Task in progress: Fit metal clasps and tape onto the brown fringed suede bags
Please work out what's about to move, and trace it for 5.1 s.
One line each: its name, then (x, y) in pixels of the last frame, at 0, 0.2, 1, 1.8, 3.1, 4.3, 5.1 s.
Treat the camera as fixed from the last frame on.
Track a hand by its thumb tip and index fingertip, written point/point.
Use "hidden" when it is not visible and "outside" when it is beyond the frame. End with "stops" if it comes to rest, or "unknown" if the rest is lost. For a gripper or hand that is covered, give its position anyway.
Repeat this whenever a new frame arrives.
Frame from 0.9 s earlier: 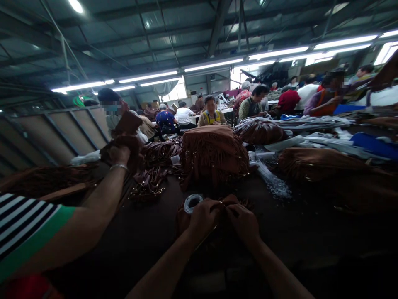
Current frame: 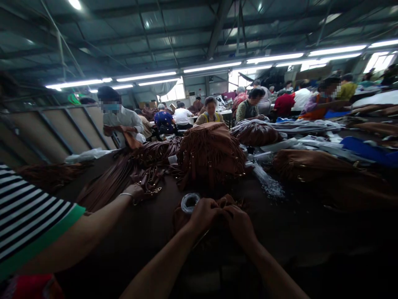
coiled strap in white wrapping: (190, 203) (190, 203) (190, 203) (190, 203) (190, 203) (218, 245) hidden
left hand: (222, 210)/(220, 210) (220, 206)/(219, 208) (227, 200)/(226, 201) (227, 207)/(226, 202) (229, 211)/(225, 205) (203, 234)/(202, 227) (201, 235)/(202, 233)
right hand: (224, 210)/(221, 213) (225, 212)/(225, 210) (237, 198)/(235, 197) (229, 203)/(228, 203) (229, 208)/(227, 208) (232, 249)/(223, 247) (216, 230)/(212, 226)

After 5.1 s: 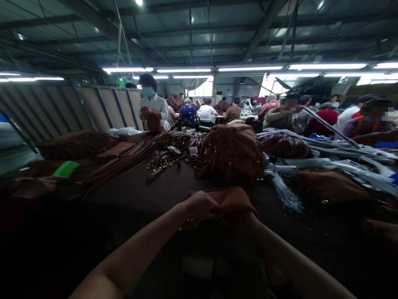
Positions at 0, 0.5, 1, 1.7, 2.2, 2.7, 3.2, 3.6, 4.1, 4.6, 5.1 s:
brown fringed suede bag: (224, 203) (219, 206) (219, 210) (212, 209) (329, 170) (326, 177) (340, 187) stops
brown fringed suede bag: (234, 134) (234, 134) (234, 134) (234, 134) (234, 134) (237, 132) (233, 167) (228, 212) (213, 198) (212, 198) (215, 197)
left hand: (215, 216)/(216, 215) (195, 243)/(189, 229) (192, 235)/(191, 228) (188, 216)/(187, 210) (304, 173)/(293, 167) (237, 125)/(231, 124) (240, 200)/(244, 193) (208, 192)/(206, 194) (208, 206)/(205, 205) (238, 227)/(240, 227) (183, 212)/(182, 214)

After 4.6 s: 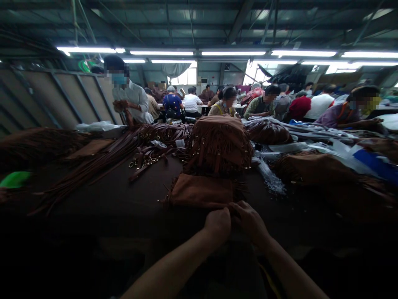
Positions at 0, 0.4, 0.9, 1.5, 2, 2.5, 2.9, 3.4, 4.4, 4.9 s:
brown fringed suede bag: (202, 191) (205, 190) (205, 190) (201, 191) (211, 195) (208, 197) (210, 196) (210, 200) (211, 202) (210, 206)
left hand: (229, 218)/(231, 217) (173, 210)/(172, 213) (216, 201)/(216, 199) (211, 180)/(210, 179) (219, 205)/(225, 198) (215, 197)/(218, 197) (207, 194)/(217, 183) (219, 206)/(221, 198) (223, 206)/(222, 207) (220, 202)/(221, 204)
right hand: (236, 216)/(228, 204) (242, 202)/(233, 196) (240, 209)/(236, 198) (217, 204)/(218, 201) (224, 201)/(222, 195) (219, 209)/(220, 195) (220, 209)/(221, 190) (224, 210)/(226, 203) (261, 149)/(261, 153) unknown

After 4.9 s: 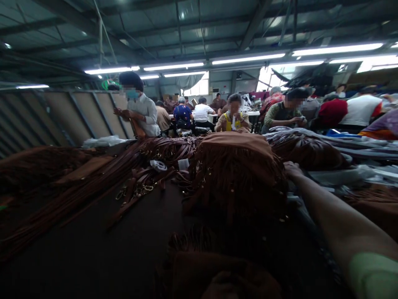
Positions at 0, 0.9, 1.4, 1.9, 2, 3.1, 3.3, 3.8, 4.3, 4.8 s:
brown fringed suede bag: (221, 274) outside outside outside outside outside stops
thin plastic tag fastener: hidden hidden hidden hidden hidden hidden hidden (325, 259) (352, 269) (352, 288)
left hand: (238, 286)/(241, 290) outside outside outside outside outside outside outside outside outside

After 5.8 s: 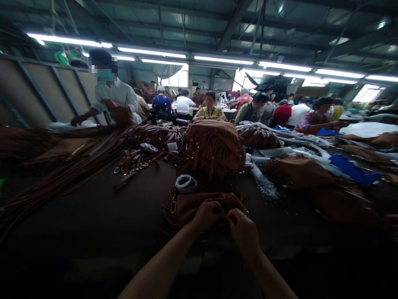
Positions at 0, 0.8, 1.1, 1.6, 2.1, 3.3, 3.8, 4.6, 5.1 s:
coiled strap in white wrapping: (186, 184) (186, 184) (186, 184) (185, 173) (200, 197) (196, 201) stops
left hand: (224, 215)/(224, 212) (217, 208)/(221, 207) (201, 195)/(207, 193) (180, 181)/(185, 178) (212, 209)/(206, 201) (225, 203)/(227, 206) (223, 195)/(223, 198) (231, 197)/(232, 198) (231, 199)/(232, 201)
right hand: (229, 217)/(227, 220) (222, 209)/(221, 207) (222, 209)/(220, 208) (224, 208)/(221, 208) (224, 207)/(221, 208) (225, 206)/(222, 208) (236, 205)/(236, 203) (235, 196)/(233, 195) (232, 199)/(231, 198)

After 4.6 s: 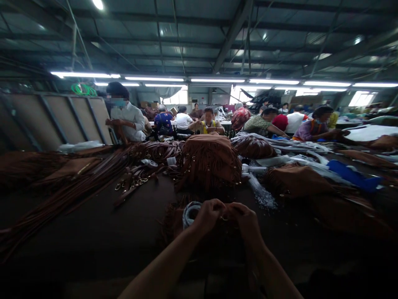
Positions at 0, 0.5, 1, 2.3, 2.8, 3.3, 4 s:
brown fringed suede bag: (205, 223) (204, 223) (206, 223) (205, 227) (212, 218) (210, 218) (211, 222)
coiled strap in white wrapping: (192, 214) (192, 214) (192, 214) (237, 250) (212, 234) hidden hidden
left hand: (225, 209)/(227, 210) (225, 211)/(227, 213) (224, 214)/(221, 207) (199, 232)/(203, 219) (203, 219)/(207, 216) (193, 251)/(192, 229) (174, 258)/(179, 252)
right hand: (229, 207)/(227, 207) (227, 211)/(226, 210) (226, 214)/(225, 213) (229, 238)/(222, 224) (222, 223)/(217, 225) unknown

